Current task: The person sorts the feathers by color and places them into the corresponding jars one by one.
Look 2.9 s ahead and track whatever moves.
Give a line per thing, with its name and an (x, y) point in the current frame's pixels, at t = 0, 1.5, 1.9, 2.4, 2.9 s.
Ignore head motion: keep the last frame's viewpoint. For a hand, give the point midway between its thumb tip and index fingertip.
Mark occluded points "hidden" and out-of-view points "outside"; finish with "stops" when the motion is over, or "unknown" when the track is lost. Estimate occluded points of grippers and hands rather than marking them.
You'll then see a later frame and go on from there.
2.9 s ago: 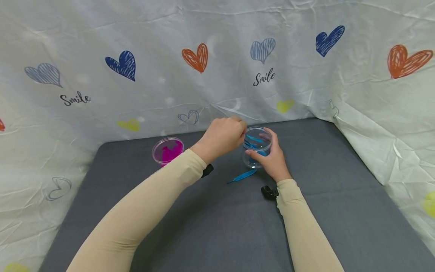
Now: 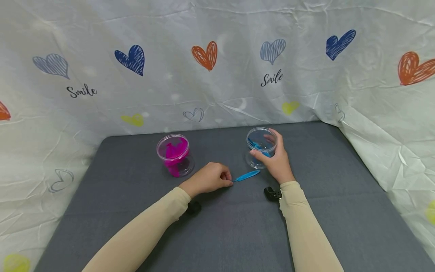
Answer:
blue feather: (247, 175) (233, 143) (249, 146) (255, 150) hidden
left hand: (218, 182) (197, 148) (215, 133) (231, 138) (231, 143)

